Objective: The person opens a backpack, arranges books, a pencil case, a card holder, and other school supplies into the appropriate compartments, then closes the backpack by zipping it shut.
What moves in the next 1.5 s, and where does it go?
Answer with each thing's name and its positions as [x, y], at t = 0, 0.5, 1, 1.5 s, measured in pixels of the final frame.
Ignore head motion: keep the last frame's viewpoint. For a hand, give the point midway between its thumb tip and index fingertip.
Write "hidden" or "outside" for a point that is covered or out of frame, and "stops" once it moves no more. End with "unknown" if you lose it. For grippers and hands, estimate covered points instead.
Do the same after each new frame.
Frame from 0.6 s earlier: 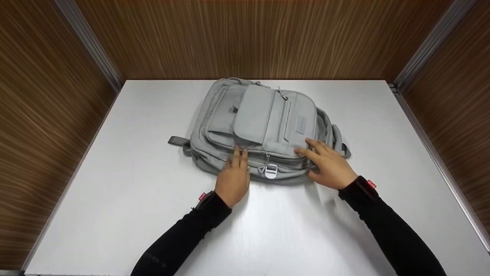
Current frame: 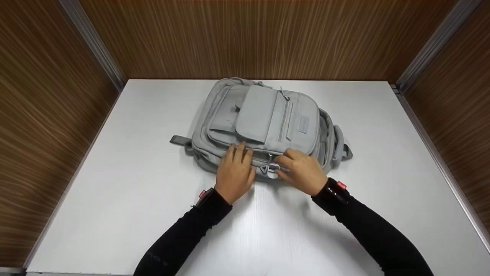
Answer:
right hand: [280, 165] [269, 170] [275, 168] [289, 165]

